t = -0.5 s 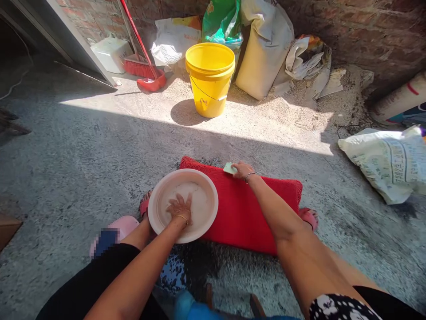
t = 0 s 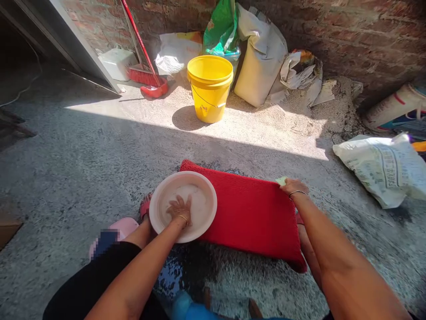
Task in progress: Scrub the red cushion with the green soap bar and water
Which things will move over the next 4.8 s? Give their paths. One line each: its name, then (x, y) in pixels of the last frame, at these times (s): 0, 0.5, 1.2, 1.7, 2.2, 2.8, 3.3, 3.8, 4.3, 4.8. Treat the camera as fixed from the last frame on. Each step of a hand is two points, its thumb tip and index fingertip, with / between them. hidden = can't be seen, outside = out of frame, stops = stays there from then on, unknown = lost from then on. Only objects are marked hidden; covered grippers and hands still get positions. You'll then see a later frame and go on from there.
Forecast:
pale green soap bar: (282, 181) (216, 168) (240, 177) (238, 183) (270, 189) (238, 190) (267, 196) (237, 199) (233, 204) (228, 209)
right hand: (278, 184)/(278, 182) (216, 172)/(218, 171) (242, 184)/(242, 176) (242, 190)/(237, 182) (276, 197)/(272, 189) (244, 198)/(237, 188) (273, 202)/(268, 195) (243, 207)/(236, 196) unknown

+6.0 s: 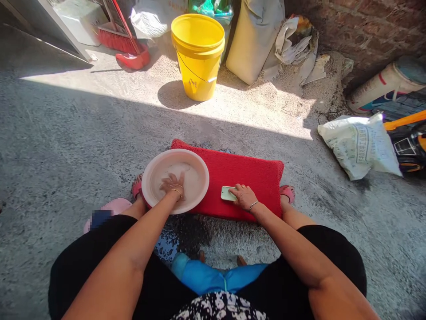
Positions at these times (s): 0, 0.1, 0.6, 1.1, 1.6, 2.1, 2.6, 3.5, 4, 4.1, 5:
pale green soap bar: (229, 194) (245, 194) (244, 197) (244, 202) (251, 206) (250, 209) (252, 212) (245, 214) (219, 208) (239, 208) (243, 194)
right hand: (235, 201)/(230, 192) (251, 202)/(246, 192) (249, 203)/(246, 197) (250, 210)/(245, 201) (257, 214)/(254, 207) (256, 217)/(251, 209) (258, 220)/(254, 212) (252, 220)/(248, 214) (226, 217)/(222, 208) (245, 216)/(240, 207) (248, 203)/(242, 193)

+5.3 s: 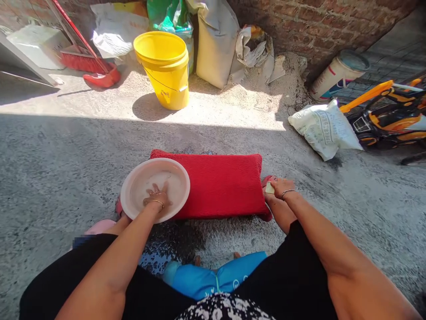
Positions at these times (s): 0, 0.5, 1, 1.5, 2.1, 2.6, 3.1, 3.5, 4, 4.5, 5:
pale green soap bar: (270, 188) (203, 182) (273, 181) (191, 162) (264, 159) (191, 170) (249, 168) (230, 160) (198, 154) (255, 159) (191, 170)
right hand: (272, 191)/(269, 187) (210, 186)/(205, 181) (274, 184)/(272, 179) (197, 167)/(193, 162) (261, 164)/(262, 160) (197, 176)/(192, 170) (254, 174)/(250, 168) (233, 165)/(232, 160) (199, 159)/(201, 155) (246, 164)/(247, 160) (196, 175)/(191, 169)

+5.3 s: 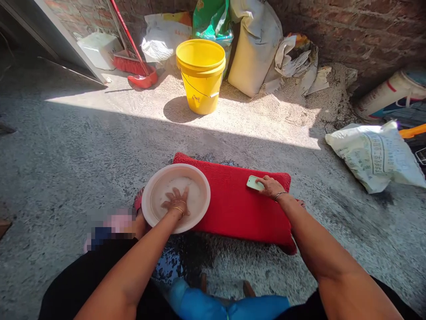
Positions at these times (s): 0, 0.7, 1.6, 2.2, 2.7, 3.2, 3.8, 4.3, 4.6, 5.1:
pale green soap bar: (255, 183) (217, 188) (250, 196) (255, 201) (261, 203) (229, 205) (266, 209) (225, 212) (280, 218) (222, 220)
right hand: (260, 191)/(256, 182) (223, 195)/(217, 186) (258, 203)/(253, 195) (263, 208)/(255, 198) (269, 211)/(263, 202) (237, 213)/(231, 204) (274, 218)/(269, 209) (232, 220)/(227, 210) (288, 226)/(282, 216) (228, 229)/(225, 219)

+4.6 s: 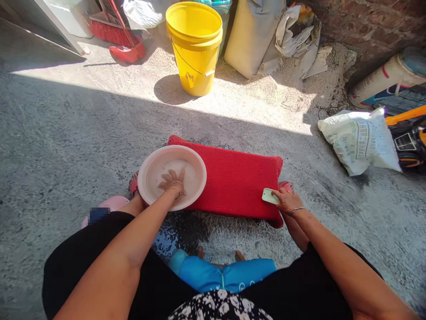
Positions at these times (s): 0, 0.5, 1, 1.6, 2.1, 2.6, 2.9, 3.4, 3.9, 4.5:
pale green soap bar: (270, 196) (217, 199) (250, 201) (218, 206) (225, 209) (265, 203) (234, 190) (240, 195) (232, 193) (265, 170)
left hand: (185, 194)/(183, 170) (185, 195)/(183, 170) (185, 194)/(183, 169) (186, 195)/(184, 170) (186, 194)/(183, 169) (187, 194)/(183, 170) (189, 182)/(189, 170) (237, 208)/(240, 186) (230, 204)/(224, 189) (261, 177)/(265, 167)
right hand: (277, 202)/(272, 195) (223, 207)/(220, 198) (258, 209)/(252, 199) (225, 214)/(222, 206) (232, 218)/(227, 208) (271, 210)/(267, 201) (241, 197)/(237, 187) (241, 202)/(239, 191) (241, 200)/(242, 184) (242, 193)/(243, 184)

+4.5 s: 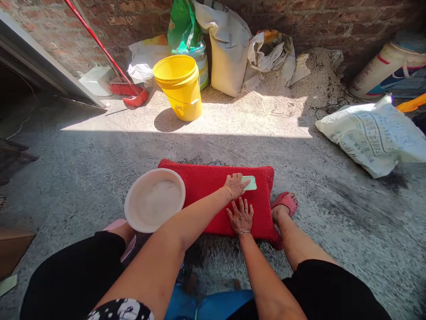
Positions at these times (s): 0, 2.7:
pale green soap bar: (248, 183) (230, 180)
left hand: (244, 192)/(249, 181) (236, 187)/(230, 180)

